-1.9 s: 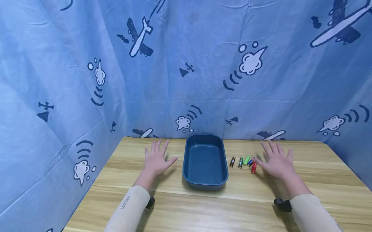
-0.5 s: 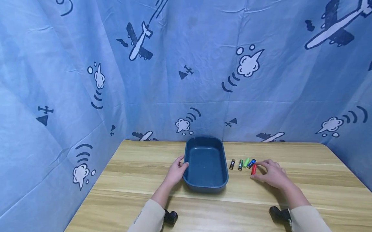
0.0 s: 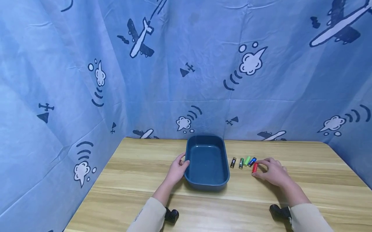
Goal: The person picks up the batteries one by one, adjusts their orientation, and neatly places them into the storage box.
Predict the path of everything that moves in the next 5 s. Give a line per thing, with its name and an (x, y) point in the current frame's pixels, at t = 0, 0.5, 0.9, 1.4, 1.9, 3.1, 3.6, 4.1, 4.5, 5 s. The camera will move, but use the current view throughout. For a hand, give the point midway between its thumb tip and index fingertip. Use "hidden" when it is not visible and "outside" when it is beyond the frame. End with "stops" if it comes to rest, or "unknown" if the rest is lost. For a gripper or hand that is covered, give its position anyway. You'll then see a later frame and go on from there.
red battery: (255, 168) (256, 167) (255, 160) (252, 155) (251, 152) (239, 144) (234, 140) (228, 138) (227, 138) (222, 137)
right hand: (260, 167) (261, 167) (260, 160) (257, 154) (256, 152) (245, 143) (240, 140) (234, 139) (232, 137) (227, 137)

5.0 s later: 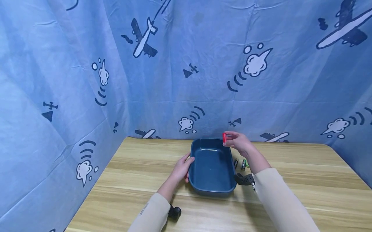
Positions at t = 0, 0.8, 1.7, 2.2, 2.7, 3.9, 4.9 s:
red battery: (224, 138) (214, 138) (206, 144) (203, 151) (200, 155) (198, 157) (198, 157)
right hand: (230, 138) (219, 140) (212, 145) (209, 151) (206, 155) (205, 156) (230, 137)

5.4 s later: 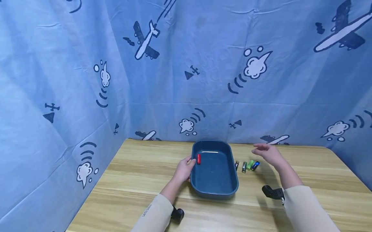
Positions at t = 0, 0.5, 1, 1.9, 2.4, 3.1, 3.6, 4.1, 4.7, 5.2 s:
blue battery: (255, 166) (255, 166) (255, 166) (256, 165) (257, 162) (254, 153) (249, 149) (243, 146) (234, 144) (227, 144)
right hand: (257, 147) (264, 159) (261, 165) (261, 166) (262, 163) (259, 154) (253, 149) (247, 145) (240, 144) (233, 143)

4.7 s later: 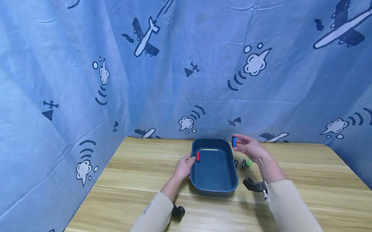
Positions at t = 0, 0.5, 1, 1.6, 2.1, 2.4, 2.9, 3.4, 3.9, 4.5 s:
blue battery: (234, 142) (227, 142) (222, 140) (219, 140) (215, 143) (213, 144) (207, 145) (202, 151) (201, 157) (202, 158)
right hand: (239, 142) (233, 141) (228, 140) (224, 140) (220, 143) (218, 143) (213, 145) (208, 150) (207, 156) (207, 157)

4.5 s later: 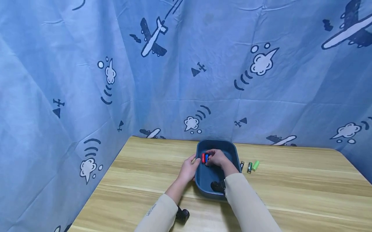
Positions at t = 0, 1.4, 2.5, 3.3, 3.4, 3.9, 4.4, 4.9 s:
light green battery: (256, 166) (256, 166) (256, 166) (257, 161) (257, 161) (258, 159) (256, 150) (250, 146)
right hand: (212, 157) (228, 144) (261, 156) (260, 162) (260, 162) (261, 160) (258, 152) (252, 146)

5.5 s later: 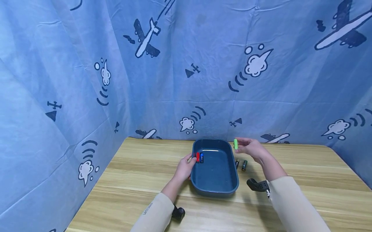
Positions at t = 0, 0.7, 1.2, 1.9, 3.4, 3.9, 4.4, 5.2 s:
light green battery: (236, 144) (228, 141) (222, 140) (220, 140) (209, 149) (207, 151) (206, 156) (205, 157)
right hand: (241, 145) (233, 141) (228, 140) (225, 140) (215, 149) (213, 152) (212, 156) (211, 157)

